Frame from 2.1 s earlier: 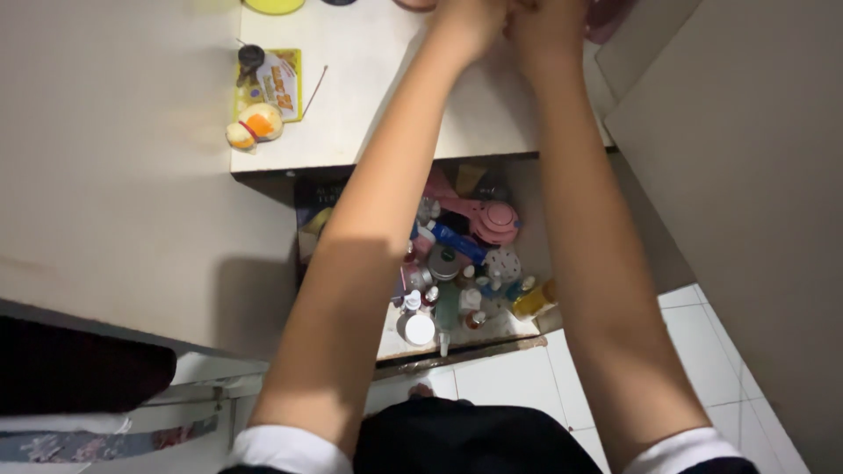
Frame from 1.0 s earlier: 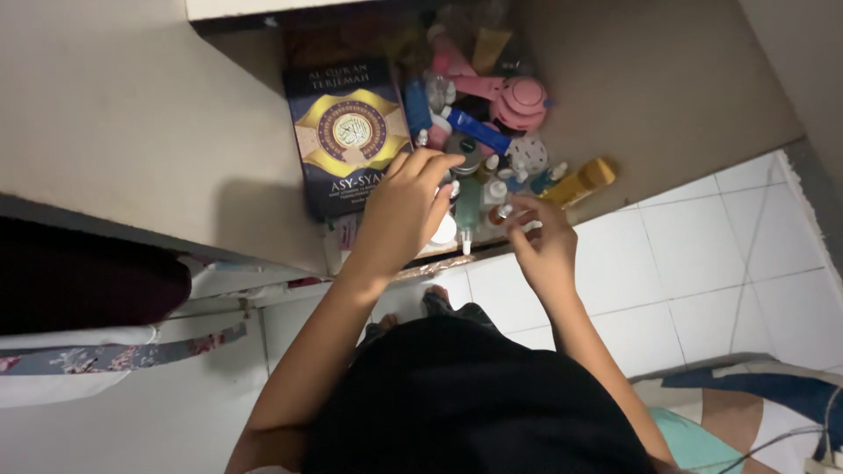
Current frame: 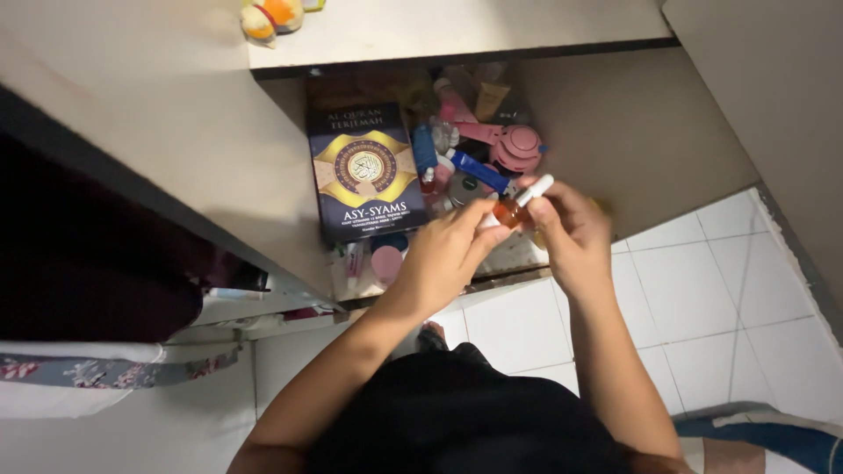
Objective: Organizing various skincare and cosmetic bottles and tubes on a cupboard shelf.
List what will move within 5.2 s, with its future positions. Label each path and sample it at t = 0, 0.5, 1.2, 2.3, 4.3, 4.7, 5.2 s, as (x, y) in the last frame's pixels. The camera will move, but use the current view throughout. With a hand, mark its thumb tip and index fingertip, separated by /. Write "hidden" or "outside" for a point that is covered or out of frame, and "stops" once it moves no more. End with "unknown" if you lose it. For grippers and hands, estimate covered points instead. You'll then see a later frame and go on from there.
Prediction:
orange serum dropper bottle: (508, 212) (503, 120) (561, 55) outside hidden hidden hidden
dark red serum dropper bottle: (449, 231) (449, 231) (449, 231) (449, 231) (449, 231) (451, 233) (463, 209)
left hand: (506, 233)/(498, 209) (491, 134)/(506, 125) (513, 75)/(544, 71) outside unknown
right hand: (537, 200)/(527, 183) (534, 119)/(512, 76) (619, 44)/(536, 39) (703, 33)/outside (527, 193)/(523, 177) (460, 235)/(461, 213) (482, 198)/(483, 188)

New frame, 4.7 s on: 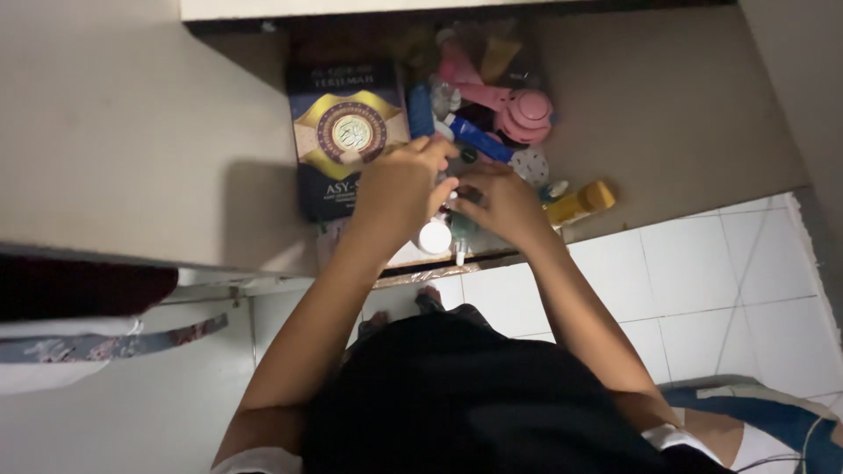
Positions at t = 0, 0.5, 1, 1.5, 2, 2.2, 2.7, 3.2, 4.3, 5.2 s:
dark red serum dropper bottle: (449, 200) (459, 177) (527, 177) outside outside outside outside outside hidden hidden
left hand: (455, 185)/(451, 156) (460, 198)/(457, 171) (505, 180)/(516, 159) outside outside outside outside outside (544, 121)/(569, 88) (463, 197)/(472, 175)
right hand: (455, 206)/(457, 181) (477, 167)/(479, 156) (584, 99)/(560, 93) outside unknown

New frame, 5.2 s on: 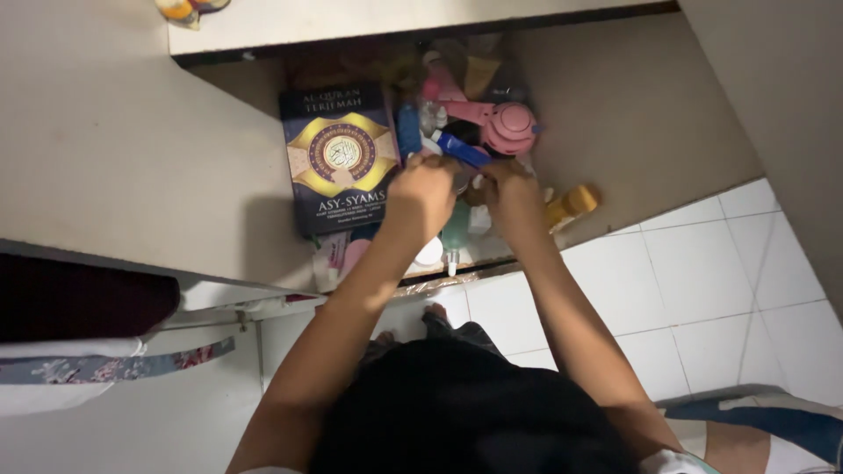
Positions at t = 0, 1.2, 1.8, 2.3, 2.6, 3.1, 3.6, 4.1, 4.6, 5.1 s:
gold pump bottle: (476, 188) (535, 70) outside outside outside outside outside stops
orange serum dropper bottle: (410, 132) (410, 132) (410, 132) hidden hidden hidden hidden hidden (396, 153) (467, 142)
left hand: (449, 192)/(457, 171) (524, 91)/(536, 60) outside outside outside outside outside (401, 162)/(412, 132) (393, 162)/(393, 142) (453, 129)/(479, 151)
right hand: (488, 183)/(483, 166) (593, 40)/outside outside outside outside outside outside (453, 172)/(450, 152) (413, 148)/(411, 136) (494, 95)/(490, 80)

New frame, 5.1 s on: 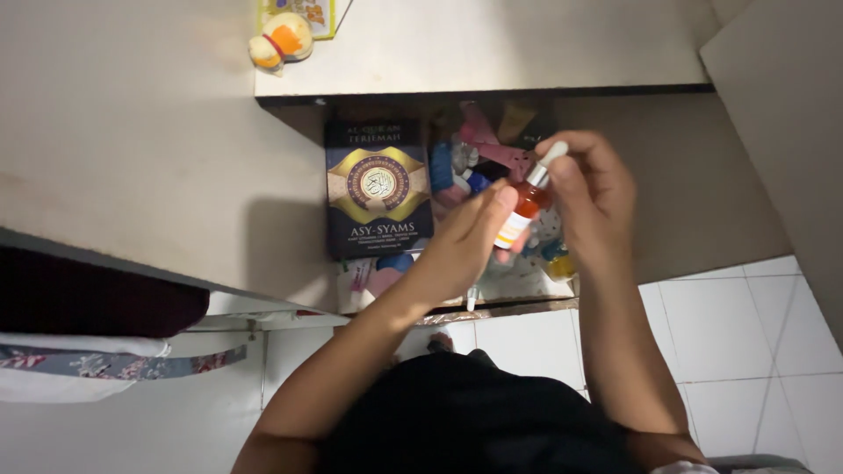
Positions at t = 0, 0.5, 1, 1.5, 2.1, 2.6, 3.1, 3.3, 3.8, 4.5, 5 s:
orange serum dropper bottle: (524, 205) (564, 198) (610, 174) (691, 19) outside outside outside outside stops
clear bottle with pink cap: (464, 157) (464, 157) (464, 157) (464, 157) (464, 157) (464, 157) (464, 157) (464, 157) (464, 157) (451, 154) (523, 204)
left hand: (508, 189)/(529, 209) (531, 154)/(599, 209) (544, 126)/(602, 199) (599, 32)/(599, 47) outside outside outside outside (473, 199)/(477, 183) (451, 184)/(440, 143) (512, 187)/(523, 186)
right hand: (551, 161)/(546, 145) (598, 190)/(572, 126) (657, 129)/(638, 106) (674, 17)/outside outside outside outside outside (496, 182)/(495, 166) (472, 138)/(483, 117) (524, 161)/(540, 131)

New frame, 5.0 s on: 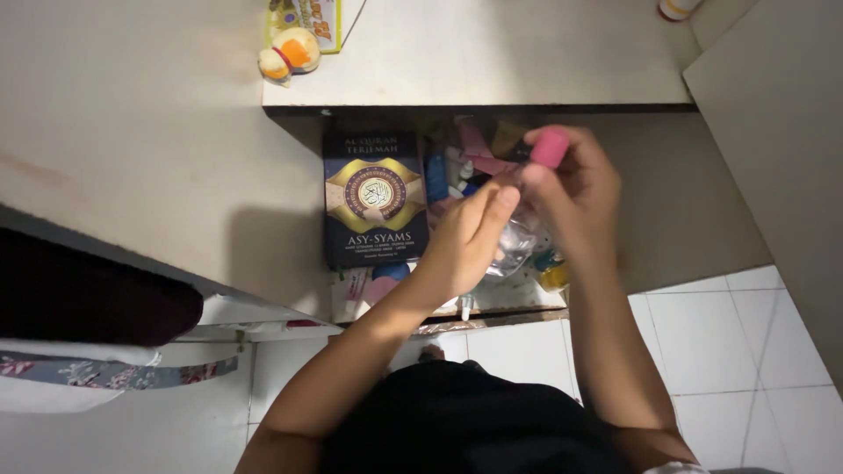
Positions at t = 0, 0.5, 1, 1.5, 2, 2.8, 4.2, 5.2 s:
clear bottle with pink cap: (523, 211) (537, 35) outside outside outside hidden hidden outside
light blue collagen tube: (436, 178) (436, 178) (436, 178) (436, 178) (436, 178) hidden (510, 215) outside
left hand: (511, 195)/(520, 195) (502, 47)/(514, 5) outside outside outside (477, 176)/(481, 160) (476, 213)/(483, 178) (481, 17)/(474, 17)
right hand: (522, 171)/(537, 143) (490, 132)/(550, 16) outside outside outside (529, 184)/(518, 178) (526, 190)/(516, 204) (475, 75)/outside

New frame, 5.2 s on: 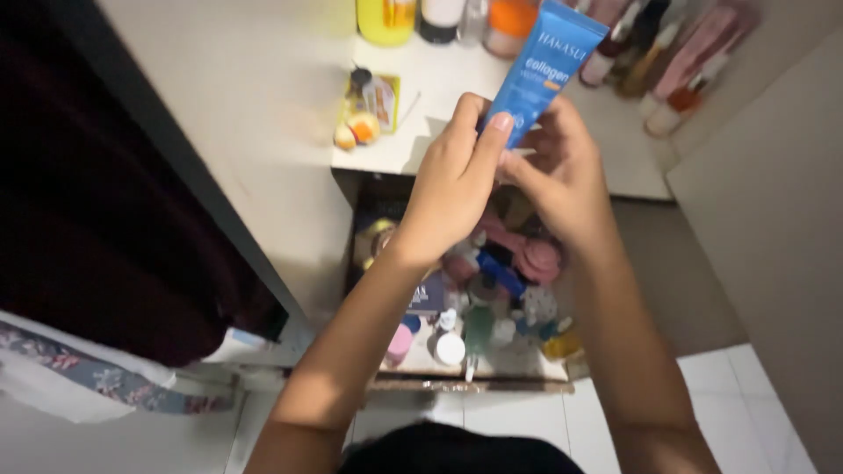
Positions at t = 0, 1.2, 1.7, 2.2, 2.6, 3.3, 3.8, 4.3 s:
light blue collagen tube: (543, 72) outside hidden hidden hidden hidden hidden hidden
green jar with silver lid: (486, 288) (486, 288) (486, 288) (486, 288) (485, 286) (499, 284) (519, 264) (648, 142)
left hand: (504, 117)/(497, 117) (449, 19)/outside (460, 86)/(429, 45) (481, 282)/(483, 263) (477, 299)/(477, 275) (513, 319)/(488, 272) (529, 308)/(503, 248) (655, 173)/(620, 121)
right hand: (496, 155)/(517, 101) (449, 14)/outside (485, 65)/(485, 53) (503, 302)/(507, 281) (478, 313)/(493, 282) (524, 304)/(522, 271) (529, 287)/(537, 248) (638, 270)/(659, 239)

